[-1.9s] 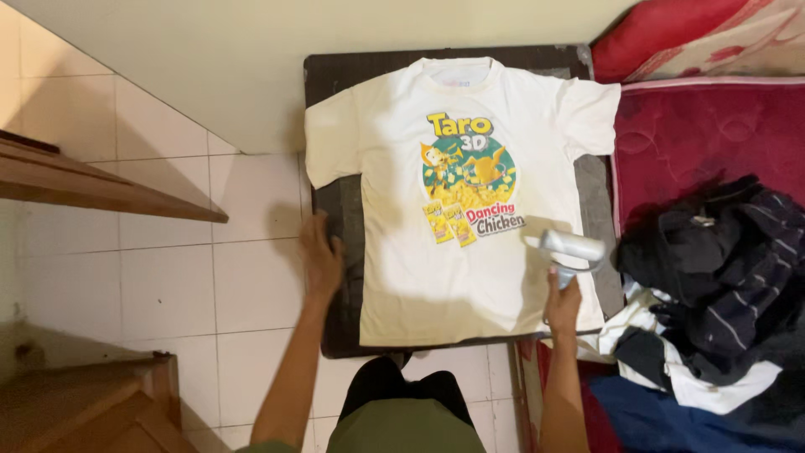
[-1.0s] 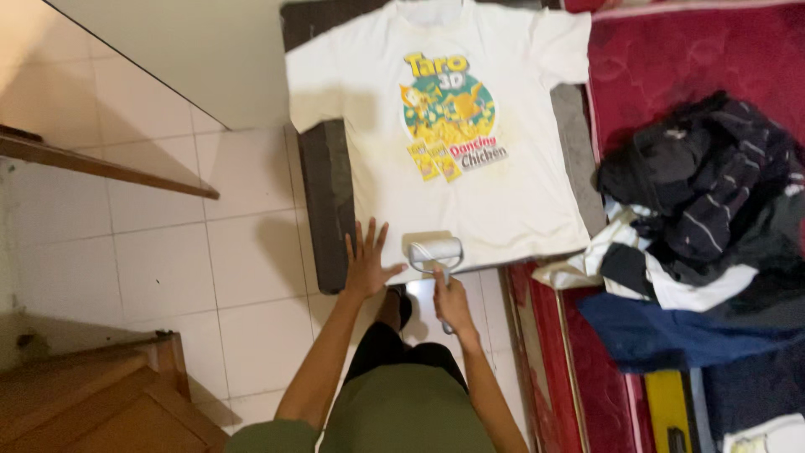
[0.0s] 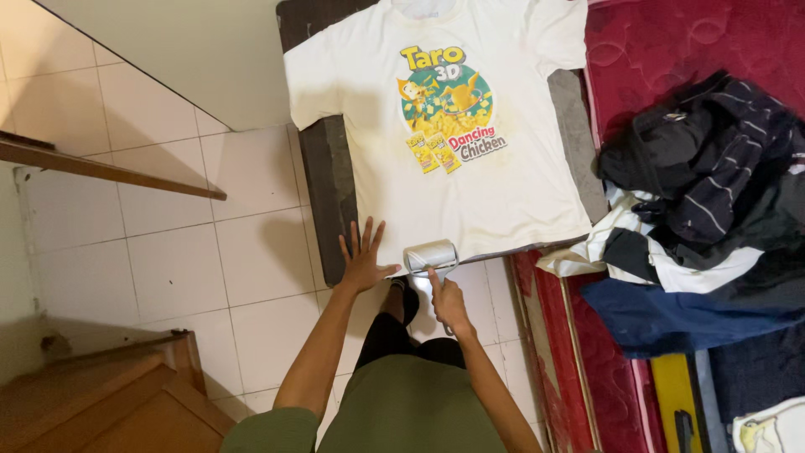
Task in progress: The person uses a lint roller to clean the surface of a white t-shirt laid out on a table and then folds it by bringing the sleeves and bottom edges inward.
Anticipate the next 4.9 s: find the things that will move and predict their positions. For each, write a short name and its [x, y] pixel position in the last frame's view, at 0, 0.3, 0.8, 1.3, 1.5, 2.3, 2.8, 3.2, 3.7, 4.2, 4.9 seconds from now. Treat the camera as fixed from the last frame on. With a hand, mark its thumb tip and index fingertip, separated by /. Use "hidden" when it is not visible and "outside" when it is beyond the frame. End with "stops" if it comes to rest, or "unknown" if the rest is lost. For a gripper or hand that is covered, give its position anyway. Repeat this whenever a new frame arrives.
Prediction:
gray-handled lint roller: [431, 264] [427, 243] [426, 250] [424, 249] [422, 236] [412, 195] [402, 144] [397, 110] [387, 60] [378, 19] outside
left hand: [401, 272]/[381, 224] [400, 273]/[379, 224] [400, 266]/[380, 225] [400, 268]/[380, 226] [400, 268]/[380, 226] [378, 216]/[376, 200] [362, 156]/[358, 135] [351, 115]/[340, 89] [347, 111]/[337, 85] [344, 104]/[334, 79] [343, 105]/[333, 80]
right hand: [431, 269]/[434, 297] [426, 249]/[428, 280] [423, 251]/[429, 287] [423, 250]/[430, 283] [421, 237]/[426, 270] [411, 195]/[418, 227] [401, 143]/[406, 175] [396, 108]/[400, 139] [386, 60]/[392, 95] [376, 20]/[381, 63] outside/[373, 9]

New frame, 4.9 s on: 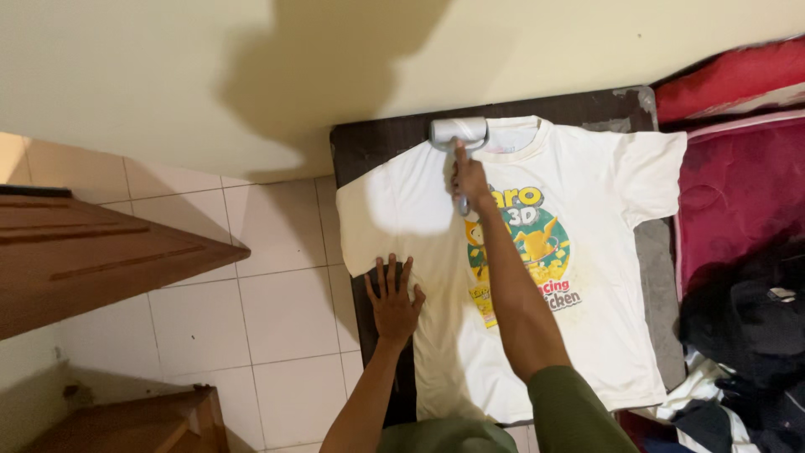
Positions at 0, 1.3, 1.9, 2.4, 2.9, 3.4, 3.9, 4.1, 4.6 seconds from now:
gray-handled lint roller: [459, 140] [590, 390] [483, 438] [467, 444] [464, 399] [465, 418] [463, 393] [459, 371] [452, 328]
left hand: [416, 284]/[408, 257] [432, 401]/[427, 372] [449, 440]/[423, 386] [442, 449]/[418, 385] [442, 447]/[420, 379] [439, 441]/[419, 375] [440, 441]/[419, 375] [439, 432]/[418, 381] [411, 343]/[406, 320]
right hand: [458, 140]/[456, 174] [579, 404]/[588, 391] outside outside [457, 422]/[454, 407] [455, 433]/[458, 445] [455, 409]/[456, 419] [450, 385]/[452, 400] [441, 341]/[448, 359]

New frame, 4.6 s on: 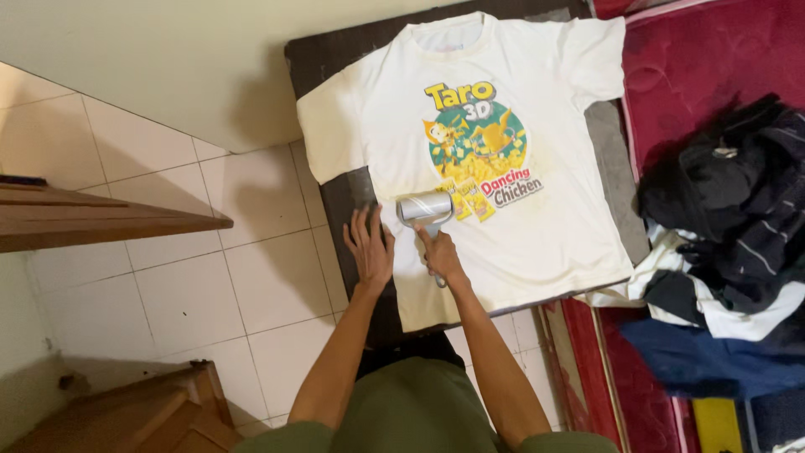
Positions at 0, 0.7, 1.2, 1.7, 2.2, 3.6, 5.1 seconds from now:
gray-handled lint roller: [426, 216] [407, 132] [397, 74] [395, 38] [435, 122] [434, 310] [434, 306]
left hand: [388, 232]/[380, 209] [381, 190]/[371, 164] [380, 185]/[372, 160] [377, 181]/[367, 157] [375, 190]/[363, 166] [416, 320]/[390, 275] [415, 321]/[397, 270]
right hand: [417, 227]/[427, 249] [395, 154]/[396, 147] [386, 84]/[398, 112] [389, 44]/[401, 74] [432, 139]/[437, 163] [427, 329]/[435, 343] [426, 323]/[435, 341]

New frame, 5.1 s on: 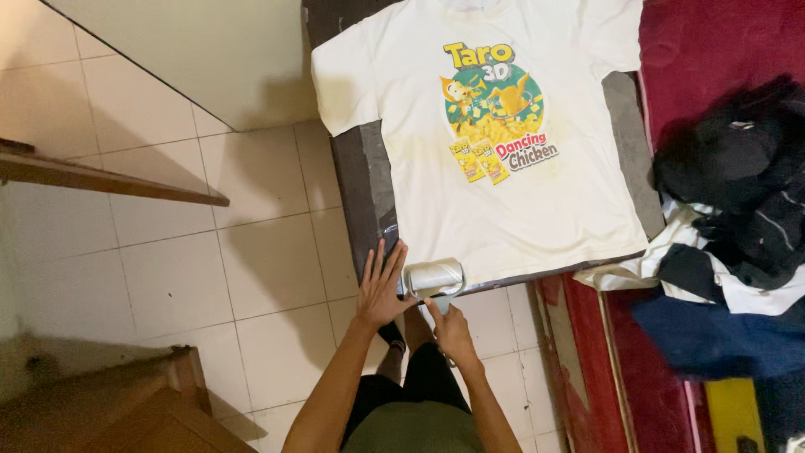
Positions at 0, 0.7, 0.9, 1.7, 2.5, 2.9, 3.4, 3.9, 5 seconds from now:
gray-handled lint roller: [436, 286] [431, 227] [427, 205] [418, 142] [394, 66] [386, 31] [377, 2] [361, 117] [344, 77]
left hand: [418, 299]/[402, 245] [415, 291]/[402, 245] [417, 294]/[401, 247] [400, 188]/[387, 162] [393, 164]/[380, 134] [394, 164]/[381, 133] [392, 167]/[380, 137] [381, 173]/[368, 152] [381, 167]/[371, 143]
right hand: [428, 302]/[436, 322] [421, 240]/[425, 259] [416, 214]/[422, 236] [408, 150]/[420, 184] [384, 76]/[399, 114] [373, 41]/[390, 80] [368, 13]/[380, 44] [354, 123]/[367, 153] [334, 94]/[333, 88]

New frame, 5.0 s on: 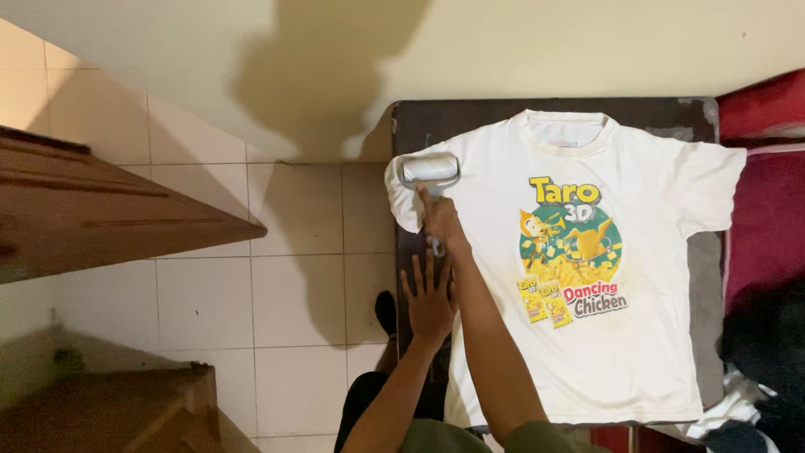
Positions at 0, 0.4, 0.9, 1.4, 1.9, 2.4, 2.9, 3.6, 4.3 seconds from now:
gray-handled lint roller: [430, 179] [428, 149] [483, 156] [646, 231] [710, 226] [689, 195] [698, 152] [708, 179] [684, 167]
left hand: [453, 283]/[447, 257] [454, 280]/[449, 253] [453, 277]/[447, 251] [491, 215]/[494, 187] [642, 229]/[651, 198] [686, 232]/[690, 199] [687, 230]/[704, 204] stops
right hand: [418, 197]/[416, 184] [418, 151]/[423, 190] [475, 173]/[477, 194] [643, 242]/[626, 255] [722, 231]/[706, 244] [704, 199]/[688, 216] [707, 151]/[684, 181] [732, 187]/[717, 206] [699, 176]/[691, 200]

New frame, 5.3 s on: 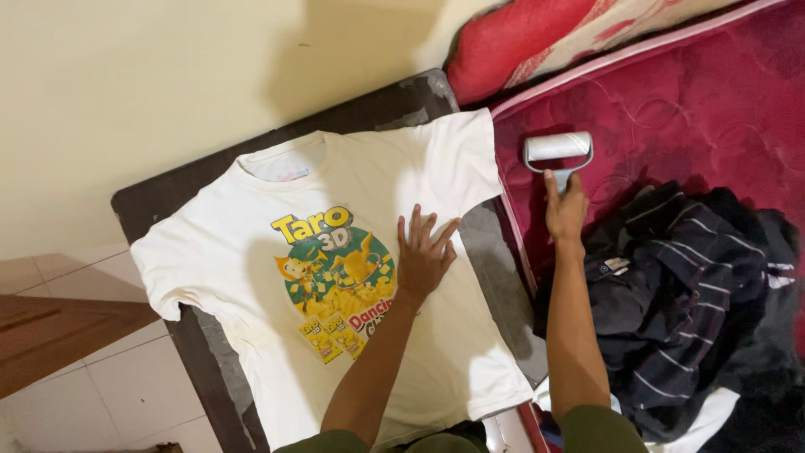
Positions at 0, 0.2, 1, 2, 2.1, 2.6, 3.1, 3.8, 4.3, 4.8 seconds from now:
gray-handled lint roller: [558, 159] [558, 162] [565, 175] stops
white printed t-shirt: [343, 301] [343, 301] [347, 288] [342, 295] [341, 301] [337, 351] [332, 410] outside [348, 380] [131, 390]
left hand: [450, 245]/[457, 218] [449, 244]/[456, 217] [400, 219]/[408, 208] [265, 354]/[272, 335] [267, 367]/[275, 351] outside/[250, 425] outside outside outside/[31, 430] outside
right hand: [547, 175]/[557, 187] [549, 173]/[573, 178] [415, 222]/[423, 208] [451, 361]/[460, 349] [456, 370]/[459, 361] [475, 432]/[465, 420] outside outside [565, 343]/[541, 327] [652, 367]/[610, 345]

